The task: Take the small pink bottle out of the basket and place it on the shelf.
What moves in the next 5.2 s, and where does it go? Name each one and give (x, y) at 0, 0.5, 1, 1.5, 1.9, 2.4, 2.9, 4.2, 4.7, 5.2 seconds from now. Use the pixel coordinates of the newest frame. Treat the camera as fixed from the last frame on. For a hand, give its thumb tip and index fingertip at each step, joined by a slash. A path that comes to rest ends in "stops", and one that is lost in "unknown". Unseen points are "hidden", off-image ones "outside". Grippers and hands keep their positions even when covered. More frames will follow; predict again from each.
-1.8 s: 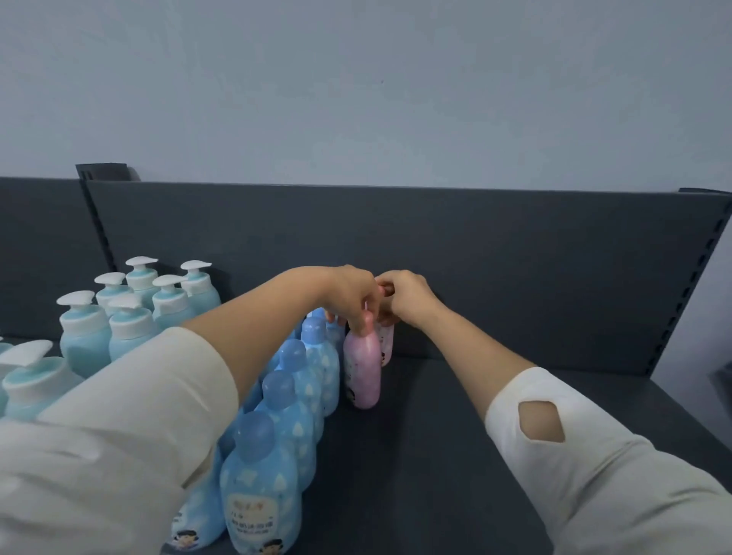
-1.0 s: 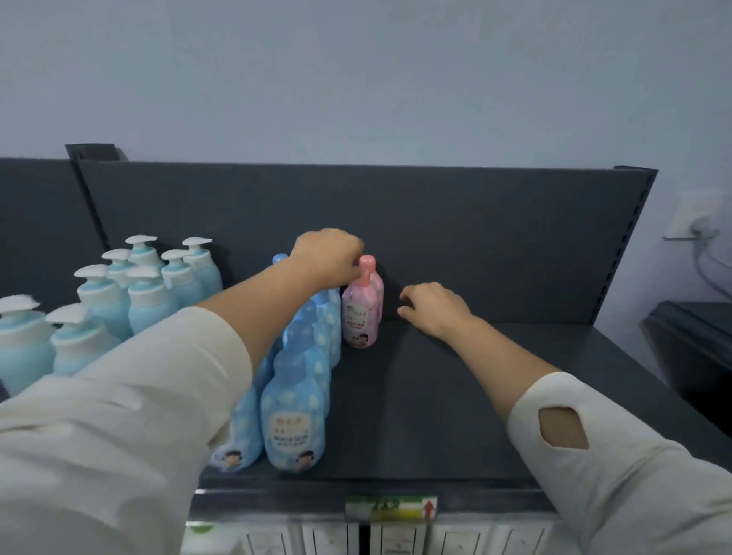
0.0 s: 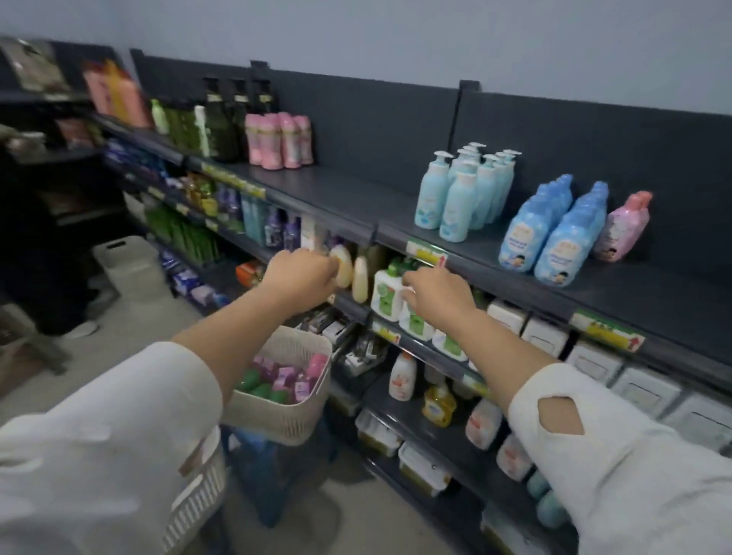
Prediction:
small pink bottle: hidden (90, 499) (90, 499) (85, 493) (82, 490) (102, 451) (162, 363) (631, 244) (628, 252) (624, 238)
small pink bottle: hidden (117, 467) (117, 467) (112, 474) (131, 481) (135, 427) (213, 353) (685, 265) (667, 257) (659, 255)
left hand: (333, 276)/(329, 275) (73, 412)/(77, 408) (49, 466)/(54, 465) (79, 478)/(82, 474) (73, 477)/(77, 469) (74, 408)/(77, 415) (146, 323)/(152, 315) (654, 201)/(662, 210) (645, 222)/(647, 229) (631, 218)/(630, 213)
right hand: (401, 284)/(406, 279) (159, 377)/(166, 374) (125, 425)/(124, 420) (106, 469)/(95, 465) (139, 469)/(132, 459) (116, 430)/(133, 406) (180, 347)/(213, 333) (673, 250)/(704, 251) (658, 251)/(677, 244) (653, 248)/(665, 239)

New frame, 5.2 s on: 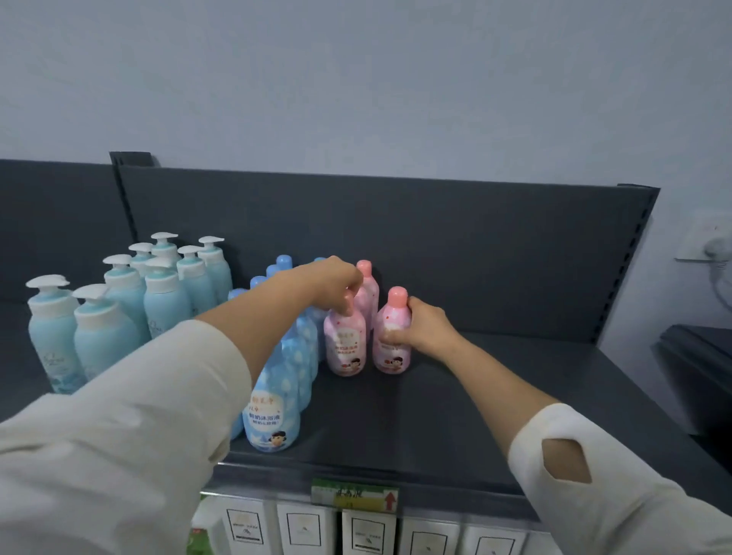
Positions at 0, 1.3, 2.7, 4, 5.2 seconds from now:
small pink bottle: (345, 339) (329, 325) hidden hidden hidden
small pink bottle: (392, 335) (341, 356) stops
left hand: (346, 309)/(344, 303) (264, 279)/(278, 276) unknown
right hand: (382, 334)/(393, 314) (359, 373)/(377, 349) unknown

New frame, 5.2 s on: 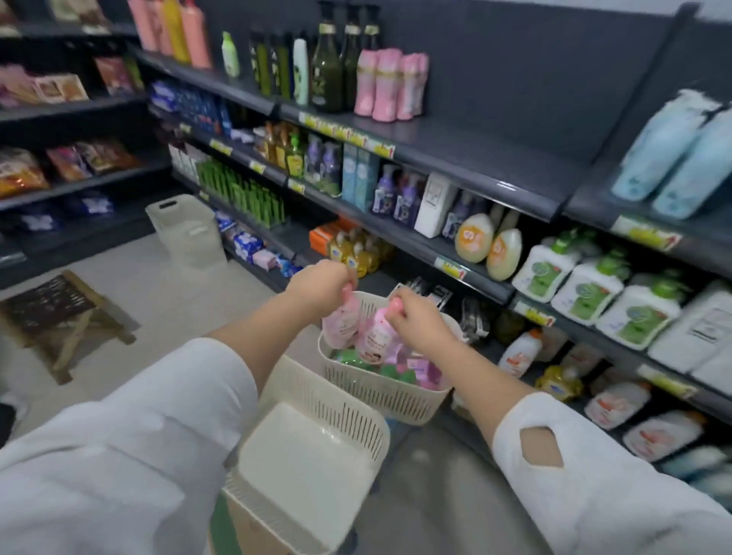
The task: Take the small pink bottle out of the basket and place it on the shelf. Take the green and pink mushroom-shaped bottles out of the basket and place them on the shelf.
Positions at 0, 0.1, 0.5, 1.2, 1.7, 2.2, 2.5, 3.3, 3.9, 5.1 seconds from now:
small pink bottle: (342, 320) (381, 305) (609, 268) outside outside outside outside hidden hidden hidden
small pink bottle: (379, 334) (418, 321) (660, 294) outside outside outside outside outside stops
left hand: (341, 288)/(351, 288) (386, 269)/(395, 270) (630, 220)/(632, 223) outside outside outside outside outside (583, 250)/(577, 250) (368, 329)/(367, 323)
right hand: (393, 306)/(392, 304) (434, 288)/(432, 280) (675, 252)/(678, 239) outside outside outside outside outside (626, 263)/(618, 246) (412, 329)/(403, 321)

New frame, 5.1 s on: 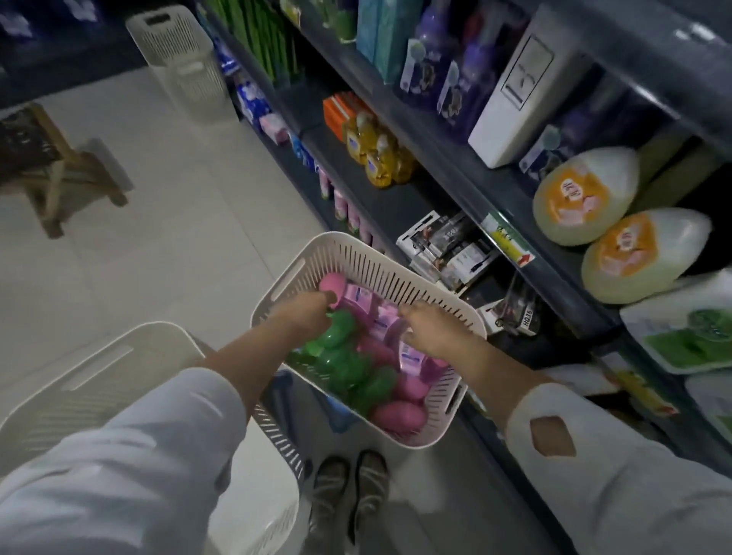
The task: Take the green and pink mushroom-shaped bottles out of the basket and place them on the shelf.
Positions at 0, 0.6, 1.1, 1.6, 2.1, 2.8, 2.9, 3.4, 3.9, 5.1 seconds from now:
green mushroom-shaped bottle: (311, 334) (311, 334) (335, 319) (321, 307) (338, 293) hidden hidden hidden hidden hidden
pink mushroom-shaped bottle: (350, 295) (350, 295) (350, 295) (340, 296) (376, 298) hidden hidden hidden hidden hidden
left hand: (327, 319)/(336, 301) (342, 352)/(351, 317) (323, 317)/(333, 291) (317, 312)/(315, 282) (343, 294)/(337, 248) unknown
right hand: (403, 331)/(397, 308) (372, 327)/(371, 309) (368, 328)/(370, 309) (346, 317)/(349, 278) (364, 318)/(371, 286) outside unknown

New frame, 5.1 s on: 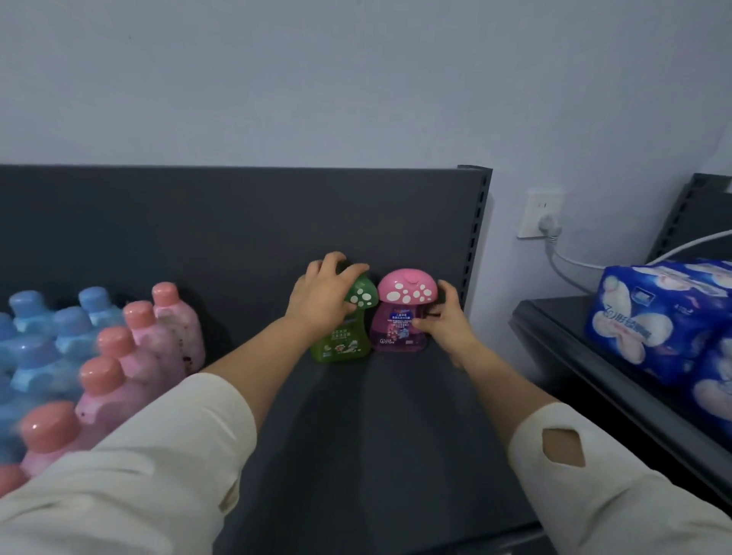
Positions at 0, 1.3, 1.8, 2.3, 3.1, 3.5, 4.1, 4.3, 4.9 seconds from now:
green mushroom-shaped bottle: (344, 323) (356, 284) stops
pink mushroom-shaped bottle: (403, 310) (401, 289) stops
left hand: (352, 300)/(363, 257) outside unknown
right hand: (412, 324)/(434, 284) outside/(63, 476) unknown

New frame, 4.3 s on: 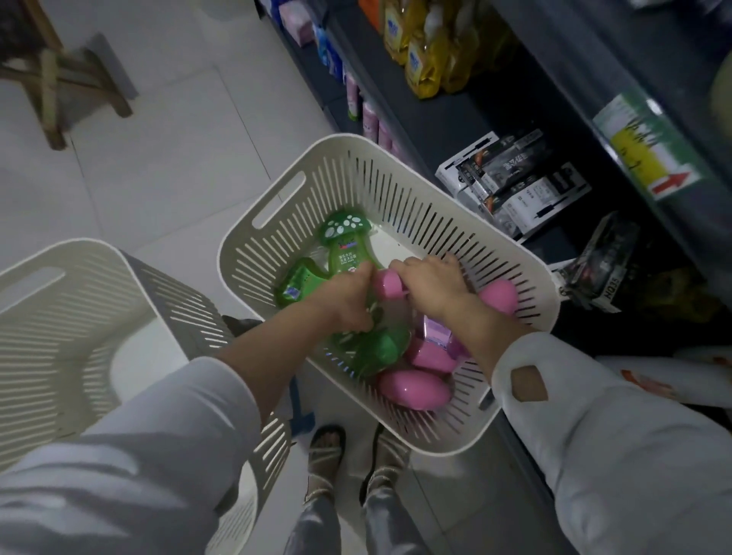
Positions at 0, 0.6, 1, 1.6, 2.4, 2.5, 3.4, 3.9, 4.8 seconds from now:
green mushroom-shaped bottle: (359, 320) (277, 380) hidden hidden hidden hidden hidden hidden hidden
pink mushroom-shaped bottle: (400, 291) (496, 259) hidden hidden hidden hidden hidden hidden hidden
left hand: (367, 321)/(371, 279) (368, 303)/(418, 150) unknown
right hand: (414, 288)/(395, 272) (461, 310)/(536, 219) unknown

